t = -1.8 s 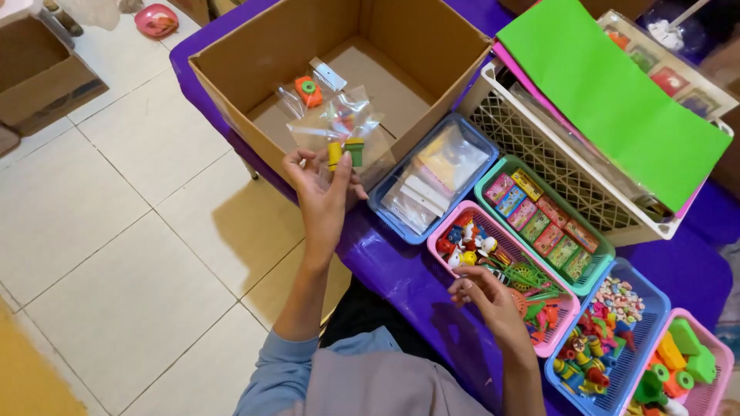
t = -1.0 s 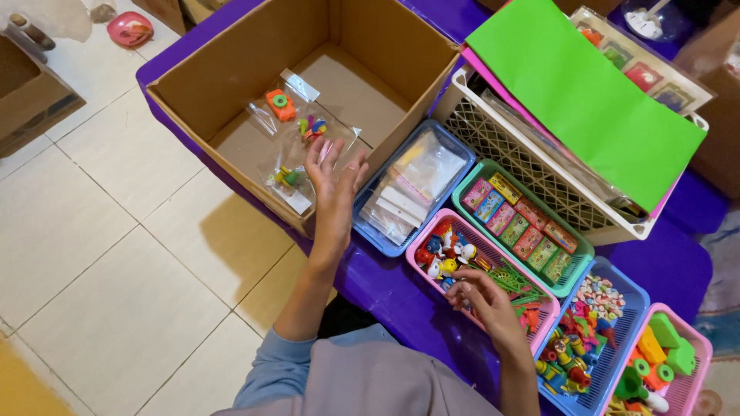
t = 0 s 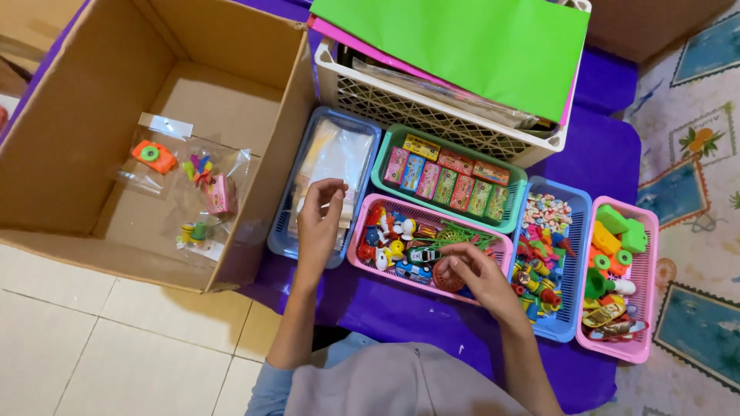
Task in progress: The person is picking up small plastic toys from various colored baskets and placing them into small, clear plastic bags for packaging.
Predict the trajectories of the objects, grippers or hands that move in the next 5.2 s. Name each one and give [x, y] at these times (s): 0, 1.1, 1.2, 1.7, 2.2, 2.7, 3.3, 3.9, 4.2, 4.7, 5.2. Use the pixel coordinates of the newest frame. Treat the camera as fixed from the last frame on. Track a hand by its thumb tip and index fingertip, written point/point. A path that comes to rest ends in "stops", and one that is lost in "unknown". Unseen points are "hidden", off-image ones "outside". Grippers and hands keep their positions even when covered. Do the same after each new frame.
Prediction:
clear bag with pink adhesive strip: [339, 158] [339, 158] [339, 158] [339, 158] [339, 158] [339, 158] [339, 158] [342, 161] [337, 160] [336, 166] [354, 177]
left hand: [339, 194]/[342, 182] [321, 185]/[318, 177] [323, 194]/[316, 183] [327, 205]/[316, 185] [329, 199]/[311, 173] [328, 201]/[309, 176] [334, 195]/[329, 175] [319, 191]/[320, 176] [311, 195]/[310, 179] [307, 180]/[303, 183] [343, 195]/[343, 186]
right hand: [453, 259]/[440, 247] [347, 208]/[342, 194] [348, 211]/[340, 194] [338, 218]/[333, 201] [341, 203]/[339, 184] [338, 211]/[337, 198] [343, 212]/[340, 198] [343, 215]/[343, 212] [347, 190]/[348, 188] [332, 209]/[332, 207] [387, 218]/[379, 205]

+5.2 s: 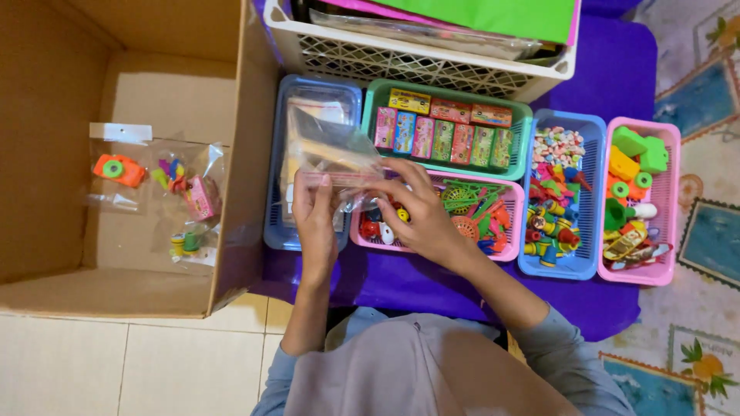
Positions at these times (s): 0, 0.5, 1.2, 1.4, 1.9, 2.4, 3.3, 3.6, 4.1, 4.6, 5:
clear bag with pink adhesive strip: [333, 156] [449, 179] [365, 179] [347, 170] [306, 127] [317, 135] stops
left hand: [326, 178]/[324, 167] [447, 210]/[444, 194] [342, 183]/[333, 168] [317, 183]/[311, 164] [284, 200]/[275, 180] [298, 203]/[288, 181] [315, 217]/[280, 186] [305, 212]/[276, 188] [283, 216]/[266, 192] [309, 226]/[307, 220] [307, 219]/[301, 207]
right hand: [379, 199]/[367, 186] [476, 197]/[493, 172] [402, 207]/[407, 169] [387, 194]/[375, 175] [332, 155]/[324, 121] [333, 205]/[322, 189] [334, 210]/[315, 173] [334, 219]/[320, 182] [323, 216]/[330, 214] [319, 199]/[325, 202] [324, 204]/[312, 197]

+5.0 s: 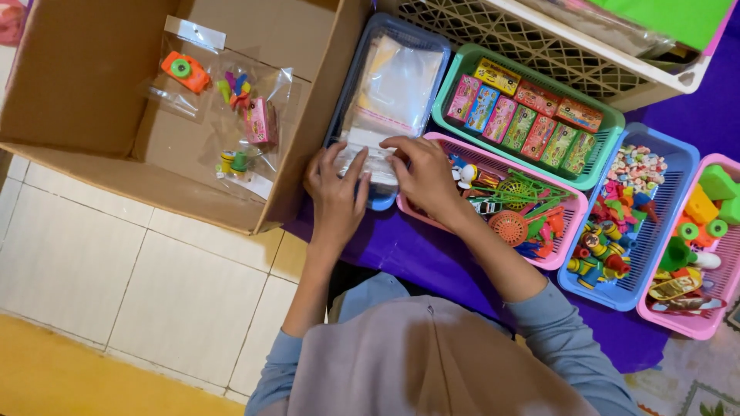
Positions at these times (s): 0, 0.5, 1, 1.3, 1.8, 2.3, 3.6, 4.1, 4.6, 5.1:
clear bag with white header: hidden hidden hidden [362, 172] [357, 180] [368, 190] [452, 170] [451, 160] [456, 160] [459, 183]
left hand: [369, 169]/[368, 154] [364, 169]/[364, 162] [361, 174]/[353, 152] [343, 185]/[354, 158] [355, 177]/[345, 156] [366, 175]/[349, 154] [434, 161]/[446, 148] [433, 159]/[417, 149] [457, 177]/[454, 171] [492, 197]/[508, 161]
right hand: [389, 158]/[381, 147] [379, 175]/[379, 165] [377, 173]/[379, 171] [377, 173]/[380, 173] [366, 201]/[371, 201] [387, 234]/[384, 236] [488, 197]/[477, 194] [477, 193]/[497, 134] [501, 178]/[503, 156] [515, 202]/[512, 172]

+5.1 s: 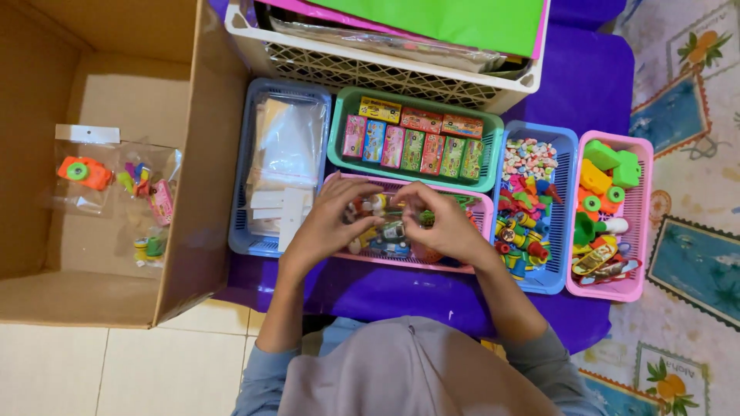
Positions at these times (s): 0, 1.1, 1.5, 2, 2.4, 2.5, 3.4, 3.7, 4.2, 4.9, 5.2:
clear bag with white header: [347, 220] [386, 220] [384, 226] [384, 233] [391, 255] [390, 259] [398, 337] [398, 344] [396, 347] [393, 348] [395, 342]
small green printed box: [472, 159] [472, 159] [487, 153] [525, 157] [473, 207] [490, 200] [457, 271] [453, 285] [463, 289] [440, 298] [440, 295]
left hand: [381, 225]/[383, 190] [395, 206]/[393, 201] [391, 209]/[389, 204] [390, 218]/[388, 211] [392, 240]/[389, 232] [389, 244]/[387, 236] [408, 310]/[407, 302] [411, 316]/[407, 306] [404, 310]/[399, 301] [405, 313]/[400, 303] [405, 306]/[396, 295]
right hand: [404, 224]/[392, 198] [462, 174]/[490, 166] [484, 171]/[502, 155] [556, 166]/[547, 150] [504, 206]/[504, 182] [516, 206]/[523, 178] [474, 290]/[488, 273] [468, 307]/[479, 293] [480, 310]/[494, 294] [458, 312]/[464, 292] [459, 306]/[461, 283]

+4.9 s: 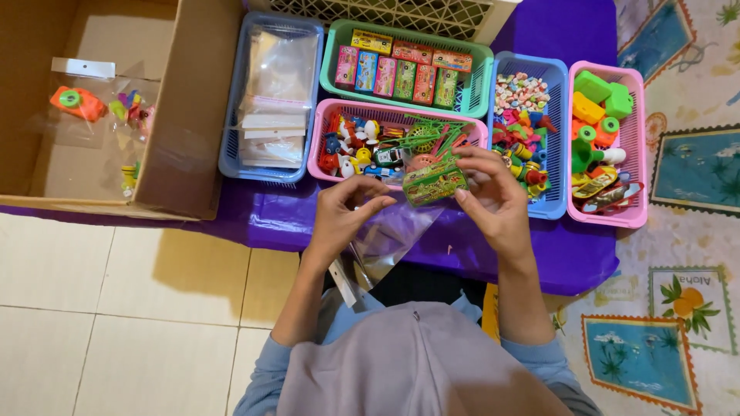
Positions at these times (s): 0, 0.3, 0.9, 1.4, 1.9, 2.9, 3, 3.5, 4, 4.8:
clear bag with white header: [387, 239] [390, 238] [385, 241] [383, 241] [388, 237] [392, 232] [393, 231] [391, 225] [404, 224] [401, 228]
small green printed box: [435, 181] [434, 181] [417, 193] [414, 190] [415, 183] [412, 193] [404, 206] [401, 210] [412, 208] [401, 229]
left hand: [399, 201]/[393, 189] [399, 198]/[389, 187] [391, 205]/[392, 180] [389, 205]/[391, 179] [395, 204]/[396, 174] [400, 196]/[403, 175] [398, 194]/[401, 174] [389, 183]/[401, 172] [413, 217]/[411, 182] [410, 228]/[410, 192]
right hand: [454, 189]/[459, 162] [455, 183]/[456, 157] [434, 190]/[431, 162] [432, 188]/[427, 162] [433, 181]/[428, 153] [424, 187]/[428, 166] [418, 195]/[415, 177] [400, 210]/[407, 189] [421, 187]/[431, 185] [421, 215]/[437, 219]

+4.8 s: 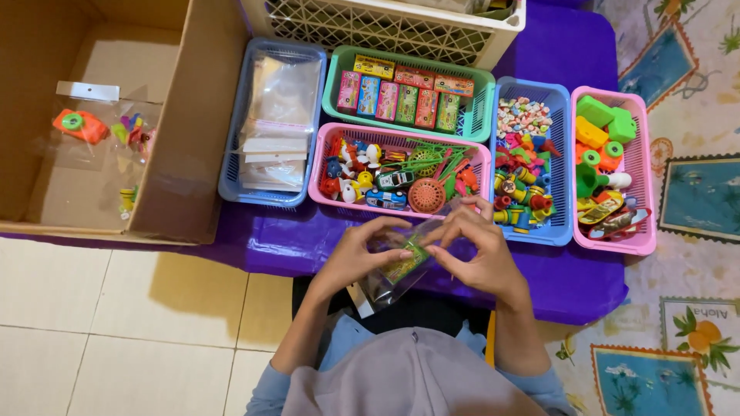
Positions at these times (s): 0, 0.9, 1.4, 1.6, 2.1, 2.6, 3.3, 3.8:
clear bag with white header: [405, 259] [404, 240] [401, 245] [410, 242] [420, 217] [432, 226] [437, 216] [435, 212]
small green printed box: [405, 260] [396, 246] [391, 252] [399, 253] [402, 239] [416, 250] [420, 244] [420, 237]
left hand: [414, 259]/[414, 221] [396, 261]/[394, 223] [406, 265]/[402, 225] [403, 270]/[398, 221] [392, 262]/[388, 228] [406, 272]/[405, 231] [402, 276]/[403, 237] [402, 267]/[403, 232]
right hand: [425, 247]/[442, 251] [410, 256]/[409, 232] [409, 256]/[404, 248] [420, 241]/[416, 235] [446, 228]/[537, 180] [434, 238]/[432, 221] [455, 226]/[453, 193] [433, 233]/[442, 194]

